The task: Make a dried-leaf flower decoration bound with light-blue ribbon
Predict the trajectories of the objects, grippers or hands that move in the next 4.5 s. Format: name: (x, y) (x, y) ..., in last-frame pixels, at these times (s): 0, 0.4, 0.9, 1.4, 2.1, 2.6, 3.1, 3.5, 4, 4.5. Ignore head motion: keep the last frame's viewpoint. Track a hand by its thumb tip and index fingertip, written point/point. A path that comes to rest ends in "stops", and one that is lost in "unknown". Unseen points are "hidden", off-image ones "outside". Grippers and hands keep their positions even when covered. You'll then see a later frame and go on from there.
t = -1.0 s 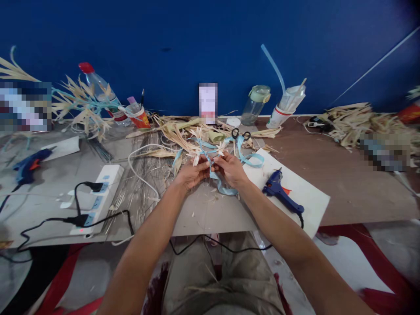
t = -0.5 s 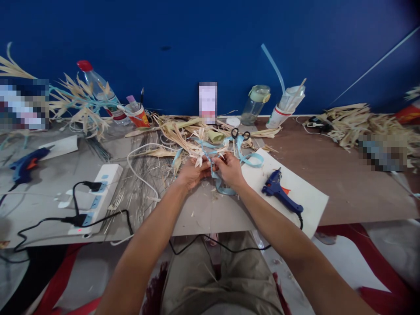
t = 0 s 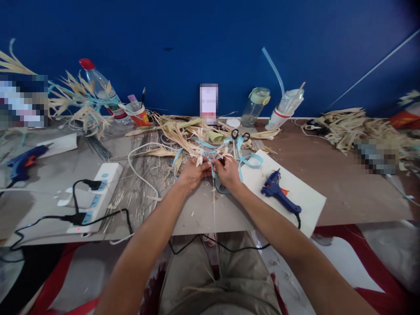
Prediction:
dried-leaf flower stem wrapped in blue ribbon: (207, 157) (206, 157) (207, 157) (205, 156) (200, 158) (201, 158) (199, 159) (196, 155) stops
left hand: (217, 163)/(208, 162) (216, 166)/(208, 164) (217, 163)/(211, 162) (214, 162)/(211, 161) (212, 161)/(207, 161) (208, 161)/(204, 160) stops
right hand: (213, 159)/(216, 164) (213, 160)/(216, 165) (211, 160)/(214, 162) (211, 164)/(213, 156) (207, 161)/(210, 164) (209, 163)/(211, 164) (206, 166)/(209, 164) (224, 163)/(222, 159) (279, 198)/(283, 188) unknown

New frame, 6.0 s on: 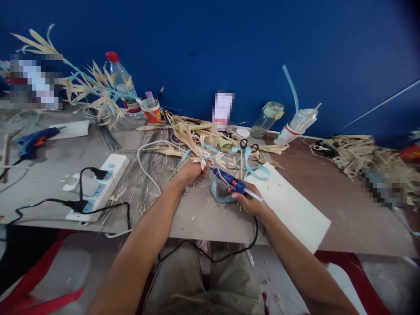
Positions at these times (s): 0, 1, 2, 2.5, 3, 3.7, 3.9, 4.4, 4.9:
blue hot glue gun: (233, 183) (234, 183) (235, 184) (235, 184) (234, 184) (234, 184) (236, 184) (234, 185) (284, 186)
right hand: (230, 193)/(231, 192) (232, 193)/(234, 195) (233, 193)/(234, 195) (233, 194)/(233, 195) (232, 193)/(234, 195) (232, 194)/(233, 195) (234, 194)/(234, 195) (234, 194)/(233, 195) (274, 198)/(269, 186)

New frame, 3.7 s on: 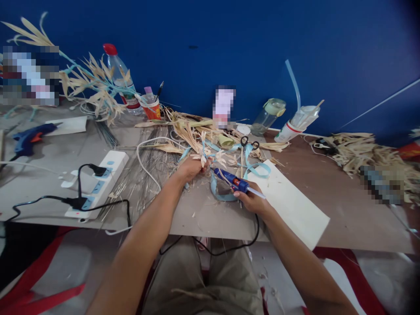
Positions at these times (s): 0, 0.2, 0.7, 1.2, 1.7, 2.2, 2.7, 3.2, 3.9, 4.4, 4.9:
blue hot glue gun: (234, 181) (237, 182) (234, 182) (285, 183) (278, 185) (282, 190) stops
long light-blue ribbon: (222, 197) (222, 197) (222, 197) (222, 197) (222, 197) (222, 197) (230, 193) (233, 194) stops
right hand: (233, 191)/(233, 192) (235, 191)/(235, 193) (234, 192)/(234, 193) (275, 195)/(270, 183) (275, 193)/(280, 191) (229, 177)/(223, 171) (216, 178)/(212, 179) (218, 175)/(216, 178) (217, 173)/(215, 180) (213, 180)/(216, 181) (217, 173)/(217, 178)

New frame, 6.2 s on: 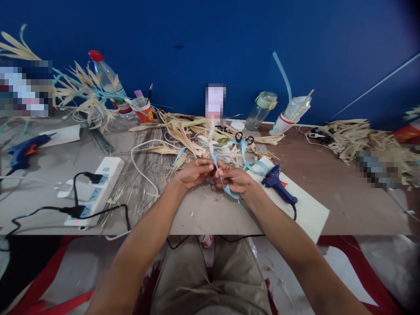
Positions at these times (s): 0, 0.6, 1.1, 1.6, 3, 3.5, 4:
long light-blue ribbon: (229, 191) (230, 191) (245, 164) stops
left hand: (216, 168)/(218, 167) (219, 164)/(213, 167) (219, 162)/(213, 168) (221, 159)/(215, 165) (220, 160)/(215, 161) (215, 155)/(216, 155) (215, 156)/(216, 153)
right hand: (217, 175)/(219, 175) (214, 171)/(219, 173) (212, 169)/(217, 171) (215, 166)/(216, 169) stops

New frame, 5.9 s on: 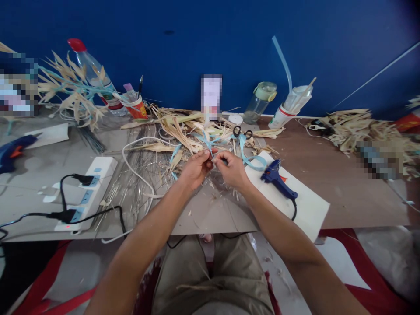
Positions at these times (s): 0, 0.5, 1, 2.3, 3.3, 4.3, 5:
long light-blue ribbon: (244, 158) (244, 158) (245, 157) (245, 157) (247, 157) (232, 185) (232, 185)
left hand: (213, 150)/(214, 151) (211, 151)/(210, 151) (214, 153)/(206, 157) (216, 155)/(212, 160) (213, 156)/(209, 162) stops
right hand: (216, 160)/(216, 163) (215, 161)/(215, 164) (212, 163)/(212, 166) (213, 161)/(214, 166) (211, 166)/(214, 169) (247, 142)/(243, 142) (252, 143)/(249, 137)

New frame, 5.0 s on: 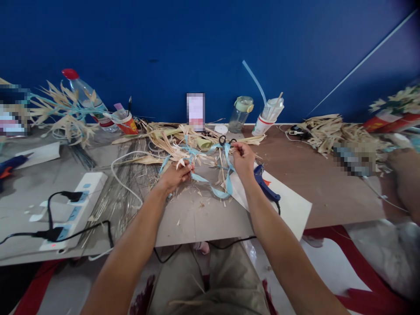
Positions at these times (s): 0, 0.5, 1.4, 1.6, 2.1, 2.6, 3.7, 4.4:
small dried-leaf sprig: hidden hidden hidden (216, 154) (213, 155) (207, 161) (202, 161) hidden
right hand: (234, 151)/(231, 146) (229, 146)/(229, 142) (223, 167)/(220, 166) (221, 159)/(220, 159) (207, 160)/(209, 157) (199, 169)/(201, 167) (194, 170)/(197, 169) unknown

